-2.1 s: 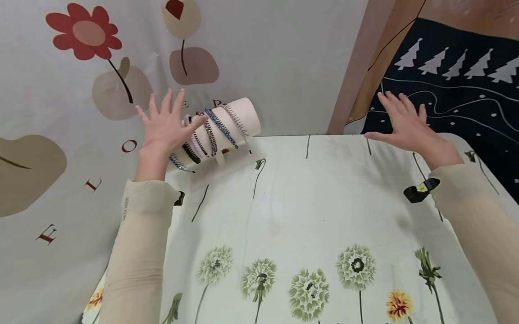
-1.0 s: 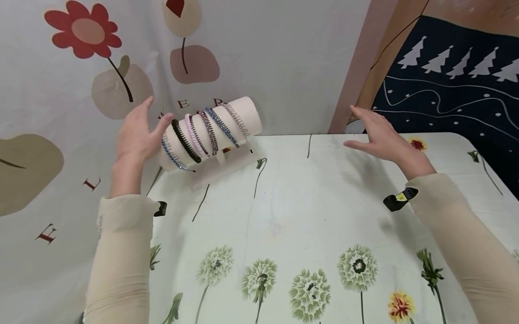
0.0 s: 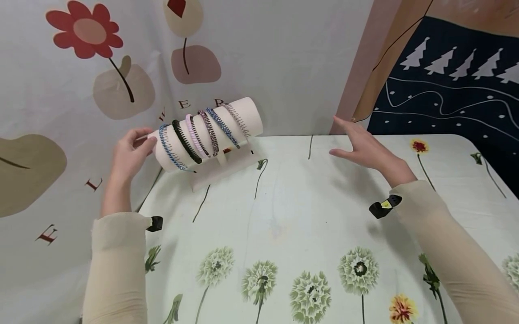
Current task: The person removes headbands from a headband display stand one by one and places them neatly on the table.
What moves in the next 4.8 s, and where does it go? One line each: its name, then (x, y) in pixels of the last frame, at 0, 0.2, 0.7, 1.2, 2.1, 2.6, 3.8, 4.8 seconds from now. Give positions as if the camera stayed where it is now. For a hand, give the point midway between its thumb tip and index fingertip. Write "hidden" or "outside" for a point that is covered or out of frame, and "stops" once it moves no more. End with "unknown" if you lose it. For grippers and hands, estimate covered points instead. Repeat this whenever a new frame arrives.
left hand: (144, 132) (146, 133) (145, 134) (146, 135) (150, 141) stops
right hand: (325, 133) (321, 136) (302, 145) (281, 151) (259, 154) (248, 152) (246, 148) (254, 138)

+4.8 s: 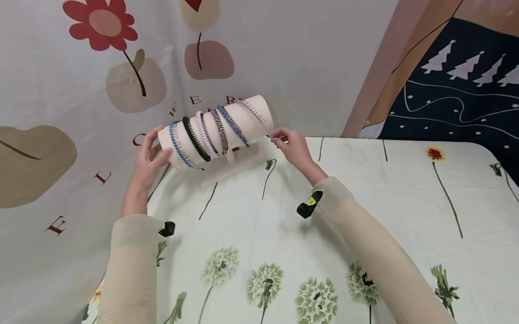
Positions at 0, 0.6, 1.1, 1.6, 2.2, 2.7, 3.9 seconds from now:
thin silver-pink toothed headband: (255, 113) (269, 108) (276, 107) (282, 104) (290, 109) (301, 118) (308, 140)
right hand: (264, 138) (276, 131) (284, 126) (288, 124) (300, 129) (314, 136) (322, 151)

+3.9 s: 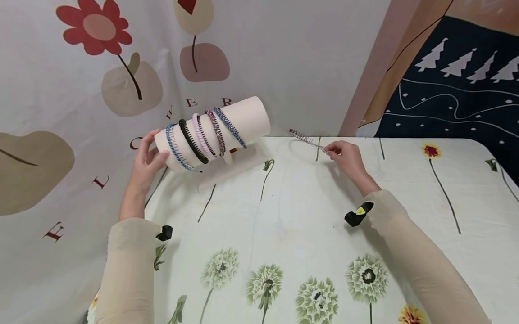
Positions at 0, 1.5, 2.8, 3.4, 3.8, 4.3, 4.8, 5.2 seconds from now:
thin silver-pink toothed headband: (305, 140) (302, 152) (304, 152) (299, 151) stops
right hand: (320, 151) (316, 162) (321, 160) (318, 157) (315, 155) (310, 155) (305, 156) (299, 156)

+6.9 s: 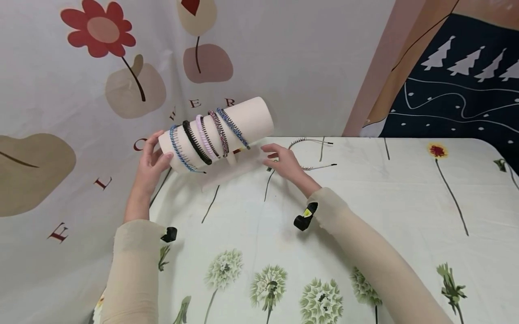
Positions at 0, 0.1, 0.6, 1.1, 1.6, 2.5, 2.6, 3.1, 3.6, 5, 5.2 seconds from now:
black headband with blue beads: (234, 128) (234, 128) (234, 128) (235, 129) (237, 128) (239, 125) (240, 125) (247, 119) (258, 114) (285, 113) (288, 114)
right hand: (255, 154) (251, 153) (241, 154) (243, 154) (246, 152) (250, 149) (251, 148) (258, 142) (266, 136) (291, 133) (294, 134)

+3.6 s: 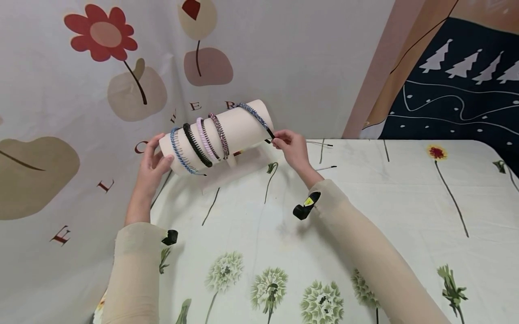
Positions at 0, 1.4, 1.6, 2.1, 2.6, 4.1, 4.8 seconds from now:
black headband with blue beads: (258, 117) (285, 116) (288, 117) (297, 118) (308, 119) (348, 133) (357, 136)
right hand: (266, 138) (291, 135) (294, 136) (304, 137) (318, 138) (365, 146) (374, 149)

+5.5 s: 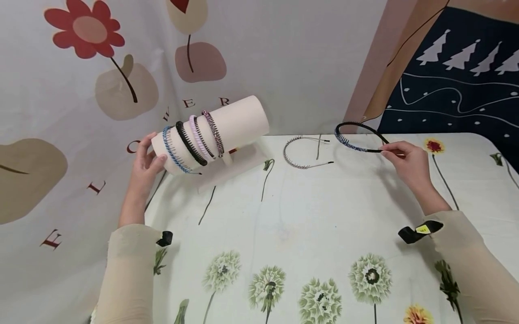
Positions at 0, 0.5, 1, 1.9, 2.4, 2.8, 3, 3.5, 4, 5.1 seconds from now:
black headband with blue beads: (360, 138) (358, 145) (357, 150) stops
right hand: (377, 149) (376, 154) (375, 157) (373, 159) (374, 161) (376, 161) (376, 161) (377, 160) (376, 156) (349, 150)

